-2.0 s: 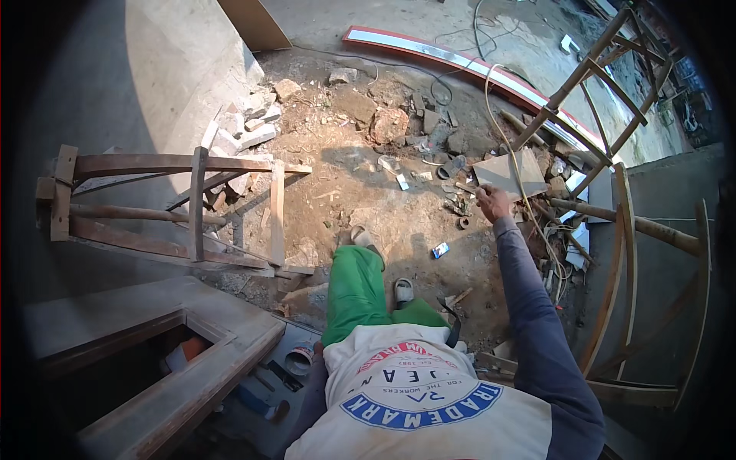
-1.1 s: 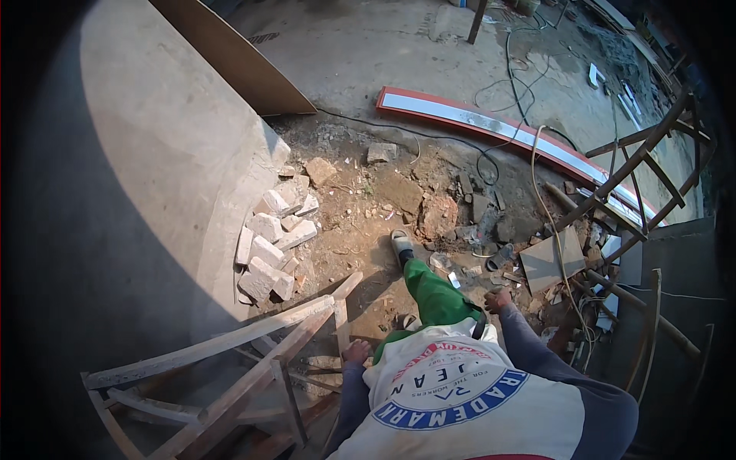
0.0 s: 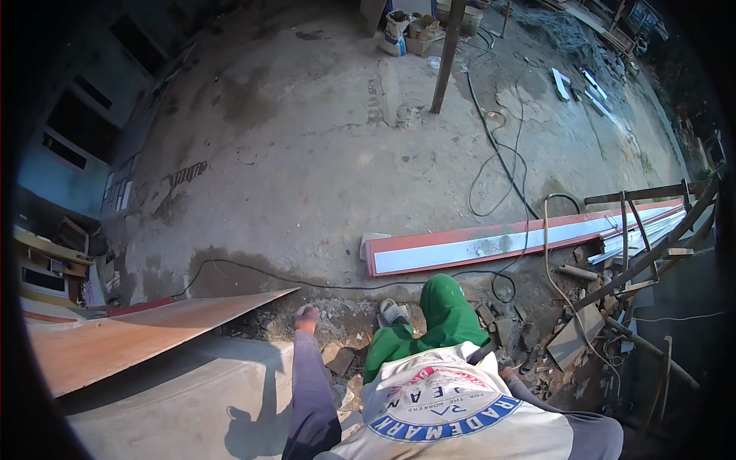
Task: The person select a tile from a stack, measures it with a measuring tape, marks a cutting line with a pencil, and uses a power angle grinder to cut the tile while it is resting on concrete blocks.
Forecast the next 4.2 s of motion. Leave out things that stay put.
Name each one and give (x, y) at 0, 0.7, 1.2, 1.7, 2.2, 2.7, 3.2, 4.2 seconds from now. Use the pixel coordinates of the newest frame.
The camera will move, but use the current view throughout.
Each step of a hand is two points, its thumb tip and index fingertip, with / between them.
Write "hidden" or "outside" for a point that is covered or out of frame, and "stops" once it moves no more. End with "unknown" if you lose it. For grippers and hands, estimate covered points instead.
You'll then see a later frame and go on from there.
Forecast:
left hand: (311, 304)/(312, 303) (342, 161)/(342, 167) (333, 22)/(331, 29) outside outside outside outside outside
right hand: (494, 367)/(497, 367) (464, 150)/(463, 156) (445, 79)/(446, 87) (429, 84)/(428, 87) (398, 51)/(399, 53) (372, 7)/(374, 11) (370, 8)/(370, 11) outside

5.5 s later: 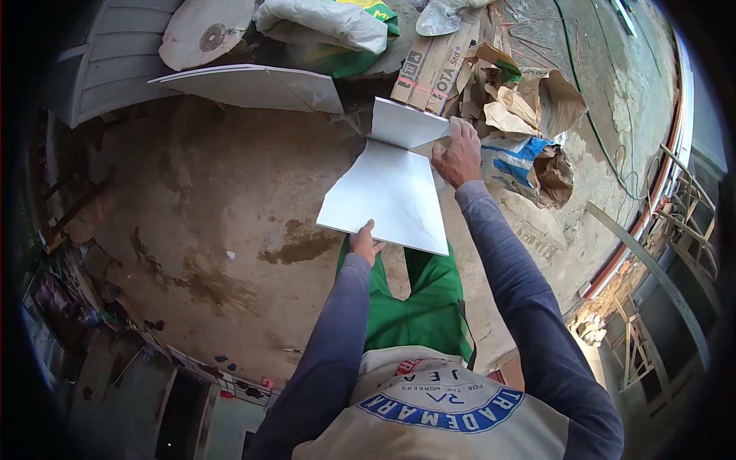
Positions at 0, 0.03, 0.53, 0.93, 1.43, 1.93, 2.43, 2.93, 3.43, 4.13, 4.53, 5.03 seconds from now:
wide white marble-pattern tile with broken corner: (388, 201) (387, 202) (382, 211) (389, 200) (384, 191) (498, 292) (588, 288) (640, 189) (662, 129) (666, 61) hidden hidden
medium white marble-pattern tile: (408, 124) (408, 124) (392, 157) (471, 234) (494, 341) (459, 355) (492, 354) (581, 296) (645, 215) (677, 139) (668, 84) hidden
left hand: (371, 219)/(371, 220) (371, 222)/(371, 223) (379, 230)/(382, 229) (387, 222)/(384, 221) (389, 214)/(385, 208) (512, 325)/(508, 317) (603, 309)/(598, 302) (659, 220)/(654, 211) (684, 152)/(678, 139) unknown
right hand: (442, 146)/(455, 122) (440, 142)/(452, 119) (418, 179)/(418, 175) (487, 301)/(488, 295) (482, 369)/(481, 376) (452, 371)/(452, 372) (481, 364)/(482, 365) (574, 308)/(571, 310) (644, 232)/(642, 234) (682, 152)/(681, 155) (675, 97)/(675, 100) unknown

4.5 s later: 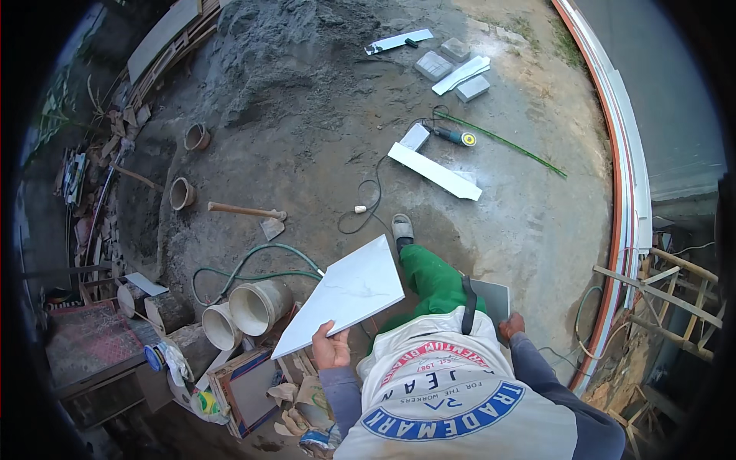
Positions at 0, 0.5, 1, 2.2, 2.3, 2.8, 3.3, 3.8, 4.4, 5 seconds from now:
wide white marble-pattern tile with broken corner: (345, 294) (272, 173) (270, 88) (362, 1) outside outside outside (367, 4) (370, 26) (377, 19)
medium white marble-pattern tile: (491, 304) (454, 200) (411, 158) (397, 67) (400, 58) (409, 44) (426, 34) (448, 39) (445, 57) (441, 56)
left hand: (331, 323)/(324, 314) (256, 189)/(253, 190) (254, 92)/(256, 96) outside outside outside outside/(335, 1) (329, 3)/(319, 10) (318, 13)/(326, 18) (337, 18)/(337, 20)
right hand: (502, 322)/(507, 322) (477, 226)/(482, 229) (416, 177)/(423, 182) (381, 54)/(382, 65) (383, 42)/(386, 55) (405, 35)/(405, 40) (435, 33)/(438, 36) (466, 33)/(468, 37) (470, 40)/(473, 42) (450, 56)/(456, 57)

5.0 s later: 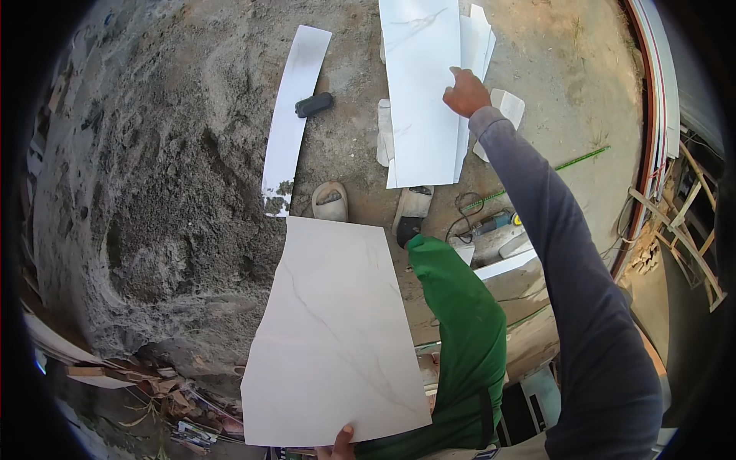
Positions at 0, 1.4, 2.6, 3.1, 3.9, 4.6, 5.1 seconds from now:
wide white marble-pattern tile with broken corner: (336, 336) (123, 201) (148, 176) stops
small black rectangular object: (314, 105) (314, 105) (314, 105) (316, 120) hidden hidden hidden
left hand: (348, 430)/(328, 412) (92, 244)/(96, 245) (323, 162)/(313, 140) (321, 128)/(304, 110) outside outside outside/(310, 459)
right hand: (450, 89)/(455, 69) (452, 346)/(463, 327) (403, 360)/(422, 344) (405, 357)/(426, 342) (417, 368)/(423, 354) (423, 360)/(420, 355) (429, 356)/(426, 352)

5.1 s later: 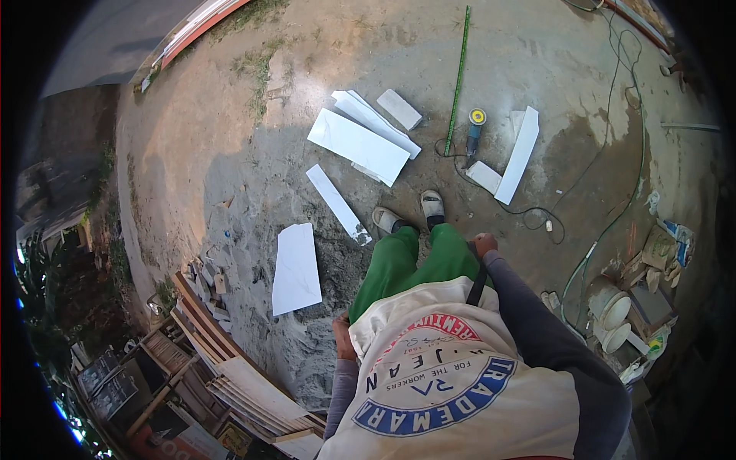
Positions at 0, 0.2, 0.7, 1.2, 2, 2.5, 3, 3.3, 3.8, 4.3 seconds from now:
medium white marble-pattern tile: (358, 147) (358, 147) (358, 147) (358, 147) (358, 147) (358, 147) (358, 147) (358, 147) (363, 148) (363, 167)
left hand: (358, 315)/(358, 309) (357, 309)/(353, 309) (343, 286)/(344, 284) (368, 259)/(368, 266) (387, 181)/(392, 187) (392, 195)/(397, 201) (391, 214)/(403, 213) (411, 208)/(412, 213) (389, 177)/(393, 178) (377, 205)/(382, 203)
right hand: (470, 241)/(472, 241) (473, 238)/(474, 239) (436, 266)/(437, 257) (446, 281)/(452, 284) (404, 173)/(418, 153) (406, 169)/(414, 167) (442, 150)/(443, 157) (475, 174)/(469, 176) (406, 146)/(412, 138) (387, 172)/(394, 173)

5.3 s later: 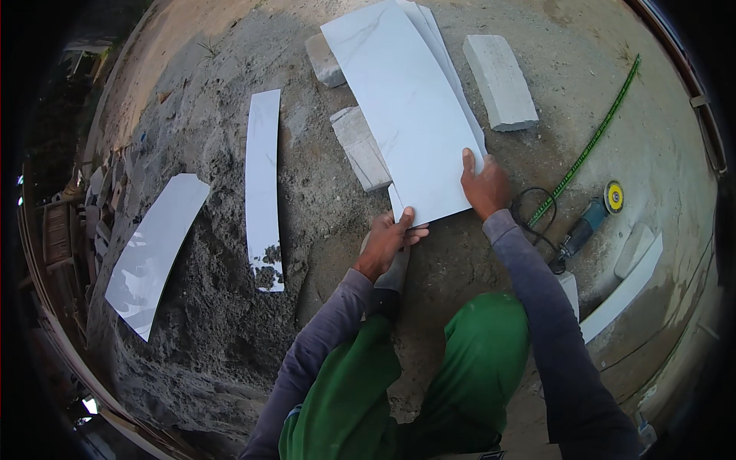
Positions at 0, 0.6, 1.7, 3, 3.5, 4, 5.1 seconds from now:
narrow white tile strip: (263, 190) (259, 184) (260, 214) (334, 179) (395, 130) (394, 124) (393, 118)
left hand: (411, 207)/(418, 215) (258, 194)/(242, 194) (244, 182)/(257, 185) (321, 156)/(322, 162) (375, 112)/(375, 122) (378, 113)/(362, 116) (405, 108)/(356, 106)
right hand: (467, 155)/(480, 168) (504, 175)/(507, 176) (452, 270)/(461, 265) (467, 283)/(476, 276) (457, 271)/(466, 262) (438, 232)/(439, 232) (434, 211)/(426, 225)

